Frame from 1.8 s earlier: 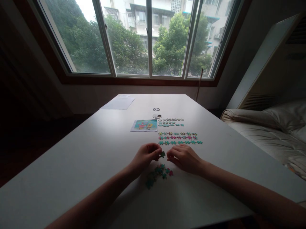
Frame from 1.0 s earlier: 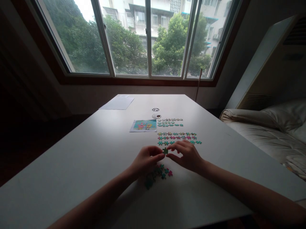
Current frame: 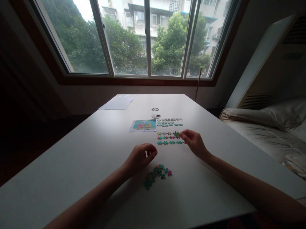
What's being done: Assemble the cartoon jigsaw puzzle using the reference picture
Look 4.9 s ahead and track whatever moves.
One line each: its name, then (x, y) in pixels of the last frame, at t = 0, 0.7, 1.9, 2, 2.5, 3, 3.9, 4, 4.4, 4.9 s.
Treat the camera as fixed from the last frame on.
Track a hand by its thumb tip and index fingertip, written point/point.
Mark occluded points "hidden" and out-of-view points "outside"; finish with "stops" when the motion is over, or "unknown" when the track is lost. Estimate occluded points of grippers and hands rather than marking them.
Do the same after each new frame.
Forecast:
green edge puzzle piece: (176, 135) (177, 134) (177, 120) stops
dark green and pink puzzle piece: hidden hidden hidden hidden hidden (160, 154) (174, 137) (179, 132) (178, 133) (179, 137)
left hand: (156, 153)/(156, 156) (153, 158)/(155, 162) (154, 160)/(155, 163) (155, 161)/(157, 164) (161, 168)/(164, 168) (163, 151)/(161, 152) (157, 150)/(156, 152) (155, 152)/(154, 154) (153, 154)/(154, 157) (153, 154)/(153, 157)
right hand: (180, 135)/(180, 138) (182, 134)/(181, 136) (178, 120)/(179, 122) (176, 124)/(177, 126) (173, 149)/(173, 150) (169, 155)/(169, 156) (175, 140)/(175, 143) (179, 136)/(179, 138) (179, 137)/(179, 139) (183, 140)/(181, 141)

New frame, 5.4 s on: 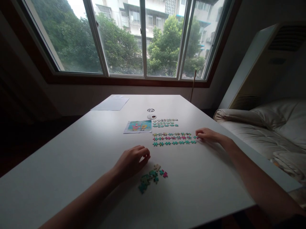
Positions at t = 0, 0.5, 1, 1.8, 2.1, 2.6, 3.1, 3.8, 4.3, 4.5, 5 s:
teal puzzle piece with tan back: (157, 167) (157, 167) (157, 167) (159, 158) (160, 155) (165, 144) (177, 130) (181, 125) (178, 125) stops
left hand: (147, 156)/(148, 159) (147, 155)/(148, 158) (150, 161)/(151, 163) (157, 159)/(158, 160) (156, 158)/(159, 159) (155, 157)/(158, 154) (148, 160)/(148, 164) (153, 176)/(154, 172) (150, 176)/(152, 170) stops
right hand: (198, 137)/(199, 140) (197, 137)/(196, 136) (195, 138)/(194, 137) (167, 161)/(167, 161) (163, 157)/(162, 163) (168, 147)/(169, 150) (179, 133)/(179, 135) (183, 127)/(183, 129) (180, 126)/(181, 125) (179, 125)/(179, 124) (176, 125)/(175, 124)

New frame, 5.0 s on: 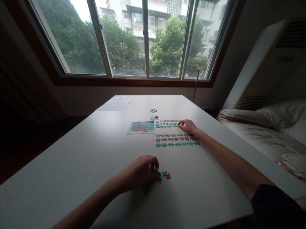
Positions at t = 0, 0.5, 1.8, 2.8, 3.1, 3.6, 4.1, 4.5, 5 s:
dark green edge puzzle piece: hidden hidden (162, 156) (161, 155) (163, 154) (178, 132) (183, 121) (179, 123) (178, 123)
left hand: (155, 177)/(157, 171) (155, 176)/(159, 172) (162, 155)/(161, 154) (162, 157)/(159, 161) (160, 158)/(159, 160) (145, 175)/(154, 175) (146, 178)/(154, 179) (146, 178)/(153, 178) (148, 170)/(149, 171)
right hand: (179, 126)/(178, 125) (183, 126)/(182, 125) (163, 160)/(164, 160) (166, 155)/(165, 157) (168, 152)/(168, 155) (181, 134)/(181, 136) (185, 121)/(185, 123) (180, 123)/(181, 125) (179, 123)/(179, 123)

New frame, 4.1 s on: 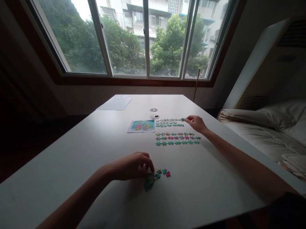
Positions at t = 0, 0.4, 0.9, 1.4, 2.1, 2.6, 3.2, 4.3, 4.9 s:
green flat-sided puzzle piece: hidden hidden (151, 166) (157, 150) (161, 154) (163, 151) (174, 135) (182, 121) (183, 122)
left hand: (147, 175)/(155, 176) (147, 174)/(153, 175) (149, 167)/(149, 168) (156, 153)/(155, 154) (162, 155)/(160, 156) (160, 157)/(158, 153) (158, 187)/(156, 175) (155, 176)/(156, 173) (160, 167)/(156, 166)
right hand: (185, 120)/(186, 122) (181, 122)/(181, 123) (179, 122)/(180, 122) (168, 145)/(168, 146) (165, 154)/(165, 155) (167, 151)/(168, 153) (177, 137)/(177, 140) (183, 122)/(185, 123) (183, 119)/(183, 120)

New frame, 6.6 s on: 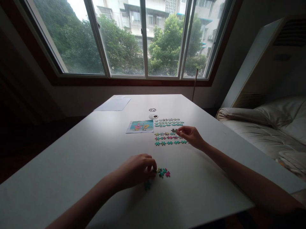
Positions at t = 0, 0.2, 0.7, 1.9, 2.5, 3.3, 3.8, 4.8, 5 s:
multicolored puzzle piece: (174, 130) (174, 131) (182, 116) hidden (182, 120) stops
dark patterned puzzle piece: (155, 170) (154, 169) (152, 163) (153, 162) (155, 154) (159, 150) (177, 128) (176, 129) (176, 130)
teal green puzzle piece: (148, 186) (148, 186) (148, 186) (148, 186) (148, 186) (148, 186) (148, 186) (149, 165) (149, 165)
left hand: (154, 175)/(156, 175) (153, 170)/(155, 172) (151, 166)/(155, 165) (150, 166)/(155, 164) (156, 155)/(156, 153) (159, 151)/(158, 150) (151, 179)/(148, 174) (147, 167)/(151, 166) (147, 165)/(149, 165)
right hand: (177, 134)/(177, 135) (177, 133)/(177, 134) (183, 118)/(184, 119) (177, 124)/(175, 122) (168, 152)/(164, 151) (163, 151)/(162, 153) (181, 130)/(180, 132) stops

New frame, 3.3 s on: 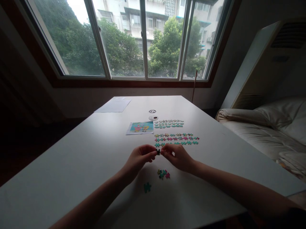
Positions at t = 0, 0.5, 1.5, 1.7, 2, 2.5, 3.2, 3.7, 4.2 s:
dark patterned puzzle piece: (158, 152) (176, 130) (175, 131) (175, 132) (181, 123) (186, 120) stops
teal green puzzle piece: (148, 188) (148, 188) (148, 167) (148, 167) (148, 164) (148, 164) (148, 164) (152, 161) (156, 156)
left hand: (158, 153)/(157, 152) (150, 180)/(147, 176) (147, 169)/(150, 168) (146, 167)/(149, 167) (145, 165)/(147, 165) (144, 165)/(146, 164) (145, 165)/(145, 164) (150, 162)/(148, 161) (156, 157)/(153, 157)
right hand: (162, 153)/(162, 155) (180, 131)/(179, 134) (179, 132)/(179, 135) (179, 132)/(178, 134) (184, 124)/(183, 126) (187, 121)/(188, 121) (185, 121)/(186, 121) (171, 132)/(171, 132) (160, 159)/(160, 162)

